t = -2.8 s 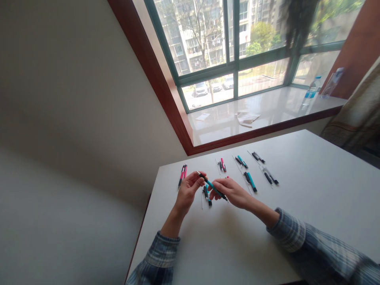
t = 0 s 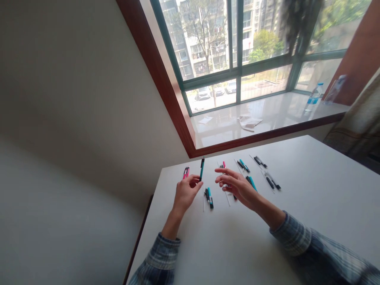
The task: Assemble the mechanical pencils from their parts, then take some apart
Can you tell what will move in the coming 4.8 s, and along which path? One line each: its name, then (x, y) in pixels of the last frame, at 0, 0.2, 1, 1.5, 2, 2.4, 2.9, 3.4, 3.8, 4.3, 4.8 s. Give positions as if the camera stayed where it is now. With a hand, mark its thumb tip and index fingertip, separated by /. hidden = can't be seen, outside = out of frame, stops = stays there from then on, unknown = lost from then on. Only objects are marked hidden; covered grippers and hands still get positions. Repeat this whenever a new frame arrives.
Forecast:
teal and black mechanical pencil: (202, 169) (197, 171) (194, 171) (191, 170) (190, 172) stops
left hand: (204, 182)/(203, 179) (197, 182)/(196, 175) (192, 180)/(195, 178) (191, 179)/(193, 179) (189, 179)/(190, 180) (192, 177)/(192, 176) (203, 183)/(207, 183) (204, 183)/(208, 183) (208, 192)/(206, 192) (210, 188)/(209, 189) (211, 187)/(210, 183)
right hand: (221, 176)/(215, 172) (214, 187)/(209, 182) (211, 202)/(206, 198) (210, 203)/(206, 199) (210, 204)/(205, 201) (210, 197)/(207, 196) (216, 187)/(214, 189) (213, 189)/(212, 192) (214, 196)/(213, 198) (214, 196)/(211, 191) (216, 187)/(213, 183)

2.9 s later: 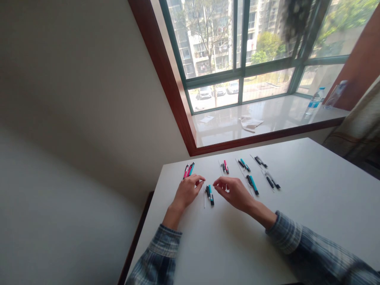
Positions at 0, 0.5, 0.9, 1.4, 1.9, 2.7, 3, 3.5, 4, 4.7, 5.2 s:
left hand: (203, 182)/(207, 182) (204, 183)/(207, 183) (208, 191)/(206, 190) (210, 187)/(209, 188) (211, 187)/(210, 182) (213, 193)/(212, 190) (213, 193)/(213, 191) (211, 188)/(211, 186) (211, 185)/(212, 176) (212, 187)/(213, 179) (213, 187)/(214, 179)
right hand: (215, 186)/(214, 188) (212, 189)/(211, 191) (213, 195)/(213, 196) (213, 194)/(211, 190) (216, 186)/(213, 183) (213, 193)/(211, 191) (213, 193)/(211, 191) (217, 185)/(214, 184) (216, 183)/(216, 182) (216, 186)/(214, 184) (216, 184)/(213, 185)

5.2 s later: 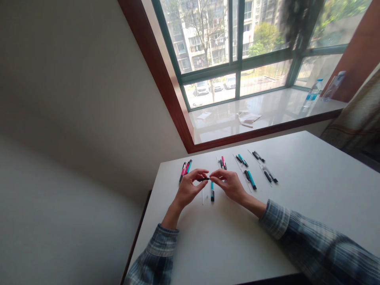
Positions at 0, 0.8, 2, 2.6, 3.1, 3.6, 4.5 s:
black pencil grip section: (204, 179) (203, 178) (204, 179) (204, 179) (205, 179) (199, 176) (196, 187)
left hand: (208, 181)/(209, 173) (208, 180)/(209, 172) (209, 181)/(210, 174) (209, 181)/(210, 174) (209, 181)/(210, 175) (201, 178)/(206, 177) (202, 188)/(198, 190)
right hand: (211, 178)/(209, 178) (211, 179)/(209, 178) (212, 178)/(212, 183) (212, 178)/(213, 184) (213, 177)/(218, 187) stops

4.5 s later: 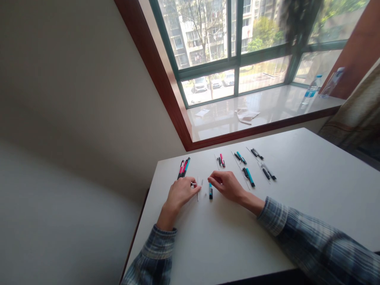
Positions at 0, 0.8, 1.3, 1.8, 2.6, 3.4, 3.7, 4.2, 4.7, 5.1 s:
black pencil grip section: (194, 185) (194, 181) (192, 182) (194, 184) (189, 175) (188, 174) (189, 174) (190, 175) (193, 177) (190, 177)
thin white lead tube: (198, 191) (207, 176) (219, 171) (218, 173) (216, 171) (210, 174) (209, 174) (209, 174) (211, 175) (211, 172)
tiny metal spring: (202, 182) (202, 182) (202, 182) (203, 183) (203, 171) (202, 171) (202, 171) hidden hidden hidden
left hand: (200, 187)/(196, 188) (207, 179)/(205, 181) (200, 181)/(200, 176) (202, 183)/(204, 179) (203, 172)/(203, 173) (202, 171)/(202, 172) (201, 171)/(202, 172) (205, 173)/(204, 174) (207, 174)/(205, 176) (205, 175)/(203, 172)
right hand: (209, 179)/(214, 185) (207, 179)/(206, 177) (220, 162)/(217, 172) (219, 163)/(216, 173) (213, 170)/(213, 179) (213, 177)/(205, 178) (213, 177)/(205, 177) (211, 177)/(208, 174) (210, 177)/(209, 179) (212, 173)/(211, 176)

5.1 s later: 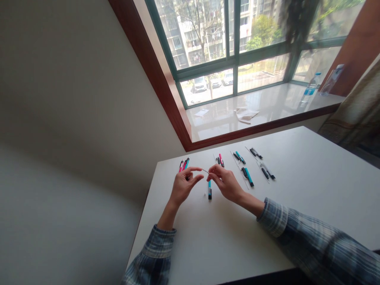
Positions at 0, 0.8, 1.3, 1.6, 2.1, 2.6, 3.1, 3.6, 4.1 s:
teal pencil barrel with black clip: (210, 190) (210, 190) (210, 190) (210, 190) (207, 185) (204, 177) (205, 178) (211, 186) (211, 185)
black pencil grip section: (188, 178) (189, 180) (190, 180) (192, 181) (199, 185) (193, 180) (193, 180) (199, 187) (198, 186)
thin white lead tube: (209, 173) (217, 171) (219, 171) (220, 170) (221, 165) (222, 165) (220, 165) stops
tiny white plastic piece: (204, 196) (204, 180) (205, 176) (206, 175) hidden hidden hidden hidden hidden
left hand: (203, 176)/(202, 172) (205, 179)/(203, 181) (206, 177)/(203, 179) (206, 177)/(202, 178) (210, 186)/(207, 187) (206, 177)/(204, 177) (207, 177)/(205, 178) (214, 185)/(212, 186) (213, 184)/(213, 185)
right hand: (210, 174)/(209, 176) (207, 174)/(209, 179) (206, 176)/(205, 177) (207, 174)/(207, 176) (211, 172)/(210, 171) (213, 170)/(211, 169) (211, 172)/(209, 172) (222, 158)/(216, 164) (218, 161)/(211, 168)

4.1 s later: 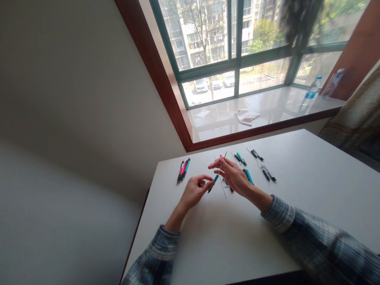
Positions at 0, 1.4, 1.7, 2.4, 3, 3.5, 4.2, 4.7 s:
black pencil grip section: (201, 184) (192, 169) (191, 167) (192, 168) (202, 172) stops
thin white lead tube: (222, 164) (202, 168) (200, 175) (200, 175) hidden hidden hidden hidden
small silver pencil tip: hidden hidden (185, 163) (185, 162) (196, 167) stops
left hand: (216, 182)/(215, 183) (191, 163)/(193, 161) (185, 163)/(186, 158) (187, 164)/(189, 158) (200, 170)/(200, 163) stops
right hand: (222, 159)/(214, 166) (207, 180)/(205, 179) (206, 184)/(204, 184) (207, 185)/(204, 185) (207, 179)/(204, 178) (208, 174)/(206, 176) (205, 179)/(207, 176) (206, 180)/(207, 179)

